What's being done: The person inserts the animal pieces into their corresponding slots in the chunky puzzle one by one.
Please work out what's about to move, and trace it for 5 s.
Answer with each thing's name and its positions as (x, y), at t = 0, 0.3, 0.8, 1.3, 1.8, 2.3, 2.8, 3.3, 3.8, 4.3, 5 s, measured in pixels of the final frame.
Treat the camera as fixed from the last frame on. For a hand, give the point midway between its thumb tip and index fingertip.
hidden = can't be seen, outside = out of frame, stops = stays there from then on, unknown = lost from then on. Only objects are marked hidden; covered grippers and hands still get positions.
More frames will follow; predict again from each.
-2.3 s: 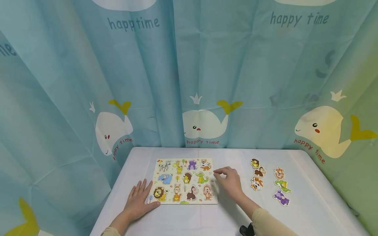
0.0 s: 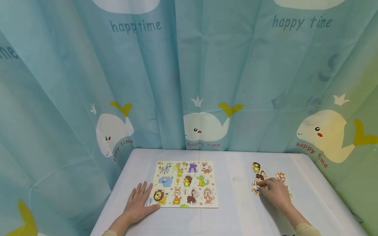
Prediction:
orange and white tiger puzzle piece: (256, 187) (256, 188) (256, 188) (251, 188) (248, 188) stops
right hand: (258, 188) (259, 188) (259, 188) (255, 187) (252, 188) stops

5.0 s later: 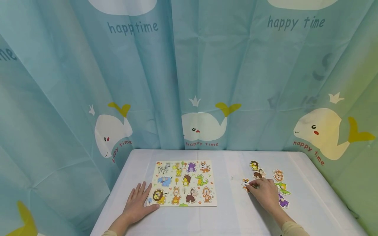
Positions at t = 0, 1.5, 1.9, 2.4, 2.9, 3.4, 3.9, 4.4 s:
orange and white tiger puzzle piece: (246, 185) (224, 170) (212, 166) (205, 166) stops
right hand: (249, 187) (226, 172) (214, 168) (208, 168) stops

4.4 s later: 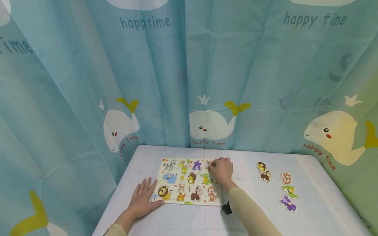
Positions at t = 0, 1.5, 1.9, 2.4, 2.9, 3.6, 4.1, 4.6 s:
right hand: (211, 167) (213, 166) (219, 166) (234, 167) (252, 169) (270, 174) stops

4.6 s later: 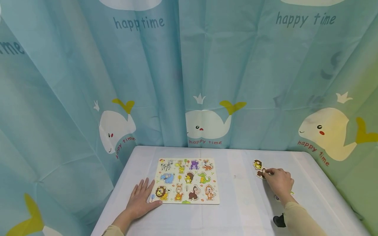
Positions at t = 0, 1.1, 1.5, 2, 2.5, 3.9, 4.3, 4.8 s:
dark brown gorilla puzzle piece: (262, 173) (262, 173) (262, 174) (262, 174) (262, 174) (249, 169) (245, 170) (238, 172)
right hand: (266, 175) (266, 175) (266, 175) (266, 175) (266, 175) (254, 169) (249, 170) (241, 173)

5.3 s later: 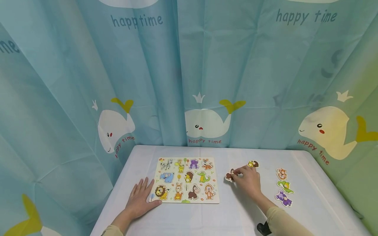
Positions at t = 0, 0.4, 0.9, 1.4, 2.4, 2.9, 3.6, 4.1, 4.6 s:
dark brown gorilla puzzle piece: (230, 176) (225, 179) (216, 182) (207, 188) (194, 191) stops
right hand: (233, 176) (227, 179) (219, 182) (209, 187) (196, 191) (195, 192) stops

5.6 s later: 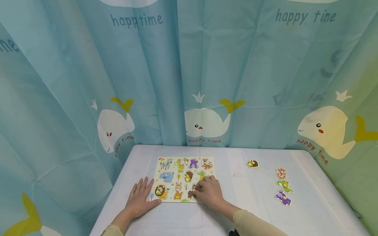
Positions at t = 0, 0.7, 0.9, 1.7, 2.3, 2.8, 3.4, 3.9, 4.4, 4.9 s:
right hand: (194, 193) (206, 184) (215, 179) (252, 161) (262, 162) (259, 164) (256, 166) stops

